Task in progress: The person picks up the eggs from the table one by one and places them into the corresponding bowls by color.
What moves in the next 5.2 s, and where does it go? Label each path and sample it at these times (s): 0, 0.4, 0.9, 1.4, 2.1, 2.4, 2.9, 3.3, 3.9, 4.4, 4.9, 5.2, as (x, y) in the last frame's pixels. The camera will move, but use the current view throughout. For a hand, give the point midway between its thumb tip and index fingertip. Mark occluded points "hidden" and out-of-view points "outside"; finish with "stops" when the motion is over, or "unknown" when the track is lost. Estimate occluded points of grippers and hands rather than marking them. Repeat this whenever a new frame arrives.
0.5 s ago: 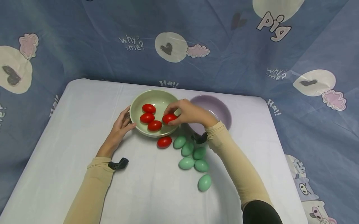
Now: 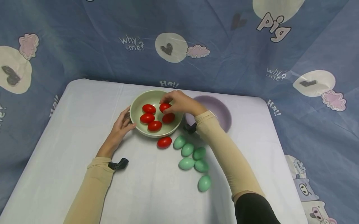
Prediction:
red egg: (165, 108) (161, 106) (158, 106) (158, 107) (156, 110) stops
red egg: (164, 142) (164, 142) (164, 142) (164, 142) (164, 142) (164, 142) (164, 142) (164, 142) (160, 152) (163, 156) (163, 157) (163, 152)
right hand: (157, 109) (155, 107) (152, 108) (152, 106) (153, 116) (157, 125) (161, 138) (160, 147) (153, 154) (154, 158) (154, 159) (154, 154)

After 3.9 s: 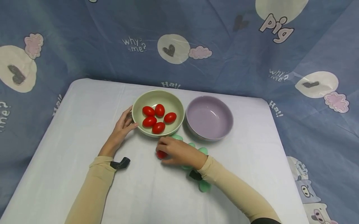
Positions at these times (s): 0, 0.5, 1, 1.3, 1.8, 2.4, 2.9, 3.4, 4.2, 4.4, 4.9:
red egg: (162, 154) (165, 158) (165, 159) (165, 154) (167, 145) (169, 129) (171, 112) (168, 108) (165, 109) stops
right hand: (156, 157) (157, 161) (156, 161) (157, 156) (158, 148) (160, 132) (162, 115) (160, 111) (158, 112) (158, 113) (159, 109)

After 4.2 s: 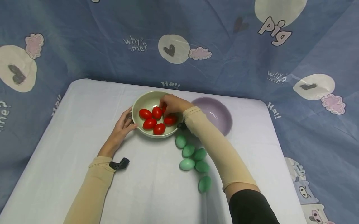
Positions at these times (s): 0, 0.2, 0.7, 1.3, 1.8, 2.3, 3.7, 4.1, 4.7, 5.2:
mint green egg: (187, 164) (187, 164) (187, 164) (187, 164) (187, 164) (187, 164) (189, 169) (192, 170) stops
left hand: (131, 115) (131, 115) (132, 115) (132, 115) (130, 117) (126, 125) (184, 168) (188, 170) (192, 173) (192, 172)
right hand: (157, 112) (158, 113) (159, 110) (167, 109) (190, 107) (225, 103) (224, 111) stops

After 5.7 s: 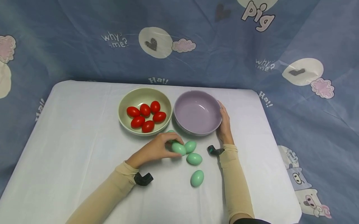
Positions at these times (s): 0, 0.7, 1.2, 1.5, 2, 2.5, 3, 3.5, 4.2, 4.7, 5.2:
mint green egg: (178, 149) (183, 129) (197, 120) (205, 118) (210, 116) (209, 120) (208, 122) (198, 121) stops
left hand: (177, 151) (181, 130) (194, 121) (201, 120) (203, 117) (203, 122) (203, 122) (202, 118) (199, 124) (195, 145) (194, 167)

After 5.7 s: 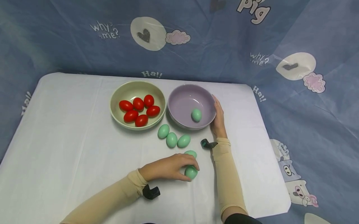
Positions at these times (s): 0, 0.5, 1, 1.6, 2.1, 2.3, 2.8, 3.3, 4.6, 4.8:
mint green egg: (191, 172) (193, 178) (193, 179) (192, 177) (190, 165) (189, 159) (187, 144) (188, 128) (201, 107) (204, 106)
left hand: (189, 174) (191, 181) (192, 183) (190, 180) (188, 169) (186, 162) (185, 148) (186, 132) (199, 109) (201, 109)

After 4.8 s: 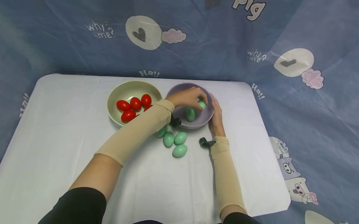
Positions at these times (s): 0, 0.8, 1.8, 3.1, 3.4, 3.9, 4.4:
mint green egg: (201, 105) (198, 105) (192, 107) stops
left hand: (198, 108) (195, 108) (193, 104) (174, 128) (168, 134) (163, 134) (162, 136)

